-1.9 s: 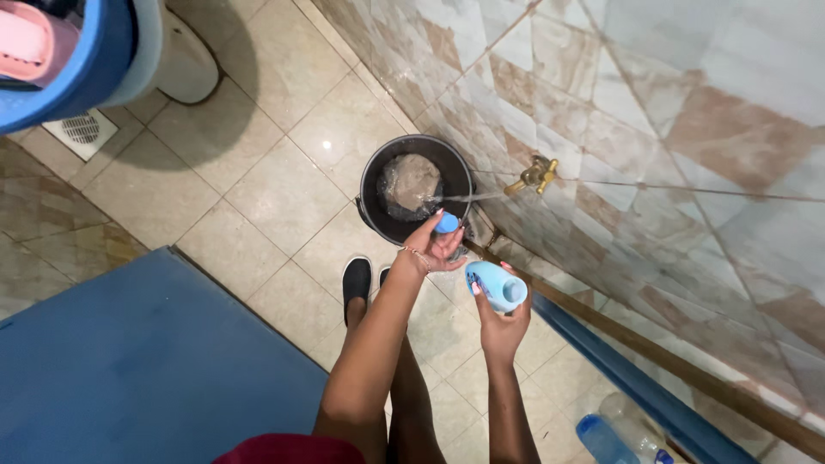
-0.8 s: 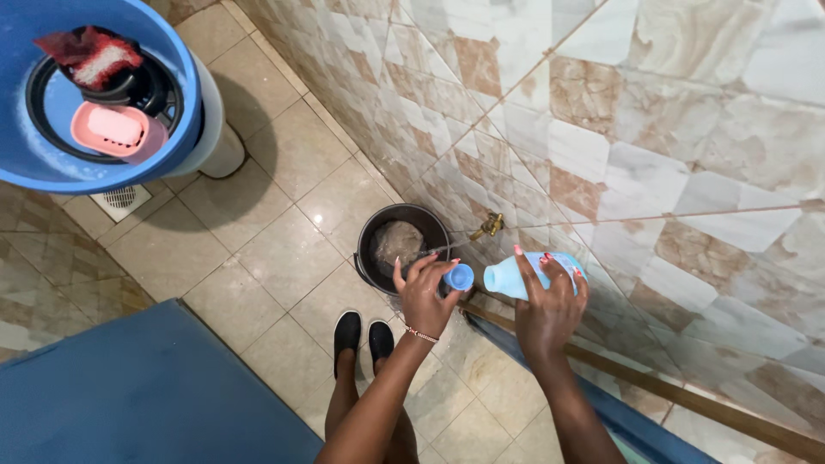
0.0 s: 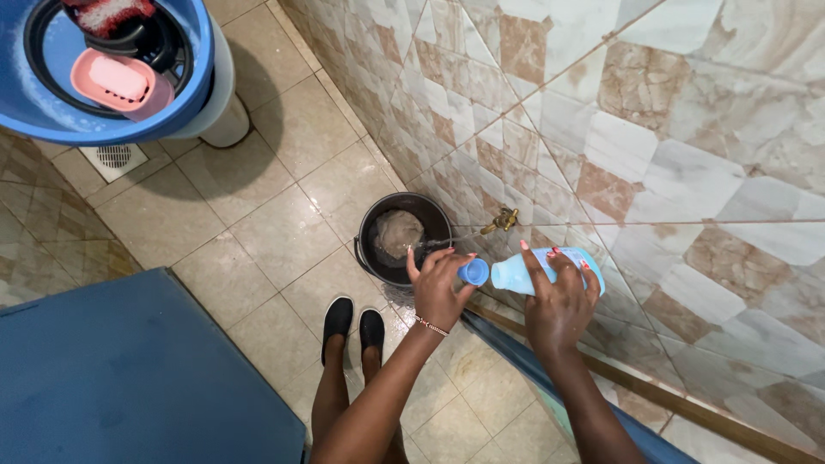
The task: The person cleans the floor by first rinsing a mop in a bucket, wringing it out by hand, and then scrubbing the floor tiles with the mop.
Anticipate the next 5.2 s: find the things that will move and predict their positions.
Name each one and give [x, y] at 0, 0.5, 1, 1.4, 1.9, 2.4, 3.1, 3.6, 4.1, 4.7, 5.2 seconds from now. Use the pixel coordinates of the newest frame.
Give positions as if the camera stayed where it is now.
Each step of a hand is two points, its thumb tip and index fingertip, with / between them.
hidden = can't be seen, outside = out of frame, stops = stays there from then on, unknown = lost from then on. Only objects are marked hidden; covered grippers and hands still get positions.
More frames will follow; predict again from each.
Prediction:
light blue fabric softener bottle: [545, 272] [542, 271] [537, 276] [538, 276] [534, 281] [506, 300] [478, 313] [467, 324] [466, 339] [521, 331] [625, 384]
blue bottle cap: [474, 272] [474, 271] [476, 274] [476, 274] [475, 277] [469, 272] [449, 235] [436, 259] [448, 268] [513, 296] [682, 321]
left hand: [476, 285]/[474, 258] [476, 284]/[473, 257] [477, 286]/[476, 261] [476, 288]/[477, 260] [475, 290]/[476, 263] [469, 283]/[469, 259] [450, 244]/[449, 228] [434, 255]/[443, 259] [440, 265]/[453, 265] [502, 273]/[498, 277] [752, 326]/[650, 306]
right hand: [544, 288]/[526, 246] [541, 285]/[521, 249] [535, 286]/[517, 252] [534, 288]/[516, 251] [530, 289]/[515, 253] [498, 308]/[507, 279] [468, 320]/[484, 299] [454, 331]/[471, 309] [453, 346]/[473, 319] [503, 343]/[524, 314] [600, 402]/[649, 339]

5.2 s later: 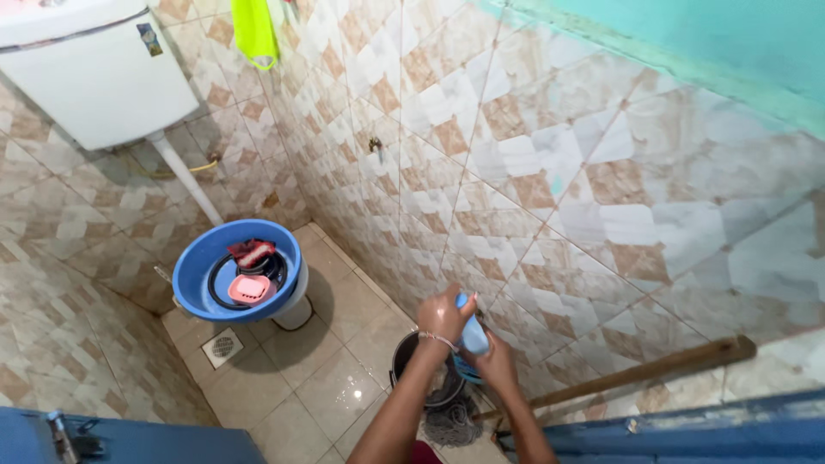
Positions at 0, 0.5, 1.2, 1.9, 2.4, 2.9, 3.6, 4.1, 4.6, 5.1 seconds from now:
light blue fabric softener bottle: [472, 340] [462, 330] [442, 308] [318, 282] [280, 263] [260, 151] outside outside outside outside
blue bottle cap: [463, 302] [472, 283] [433, 271] [256, 214] [205, 178] [196, 74] outside outside outside hidden
left hand: [476, 297]/[457, 301] [463, 276]/[473, 275] [442, 281]/[417, 244] [290, 203]/[288, 218] [230, 170]/[236, 181] [163, 121]/[193, 119] [104, 143]/[126, 135] [120, 157]/[133, 151] [178, 177]/[190, 166] [235, 224]/[255, 218]
right hand: [463, 348]/[476, 322] [454, 337]/[459, 319] [426, 316]/[452, 286] [279, 275]/[283, 257] [239, 235]/[243, 226] [224, 122]/[223, 119] outside outside [236, 149]/[226, 156] [305, 225]/[288, 224]

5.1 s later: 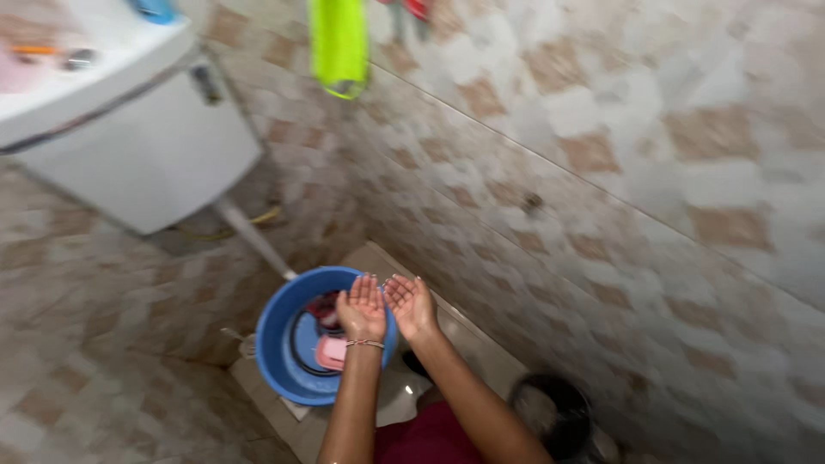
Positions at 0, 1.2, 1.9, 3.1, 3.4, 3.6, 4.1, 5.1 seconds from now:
brass tap handle: [637, 383] [635, 377] [630, 378] [627, 383] [620, 378] [617, 382] [622, 389] [622, 389]
black bucket: [550, 415] [550, 415] [550, 415] [550, 415] [550, 415] [550, 415] [550, 415] [520, 394]
left hand: [339, 291]/[358, 277] [498, 375]/[518, 376] [515, 392]/[532, 395] [537, 394]/[553, 395] [518, 389]/[530, 389] [517, 396]/[527, 396] [498, 421]/[504, 419] [472, 450]/[476, 449]
right hand: [419, 279]/[397, 279] [607, 369]/[612, 377] [596, 366]/[602, 374] [616, 370]/[613, 374] [614, 369]/[610, 385] [608, 378]/[606, 391] [586, 412]/[578, 416] [526, 411]/[530, 417]

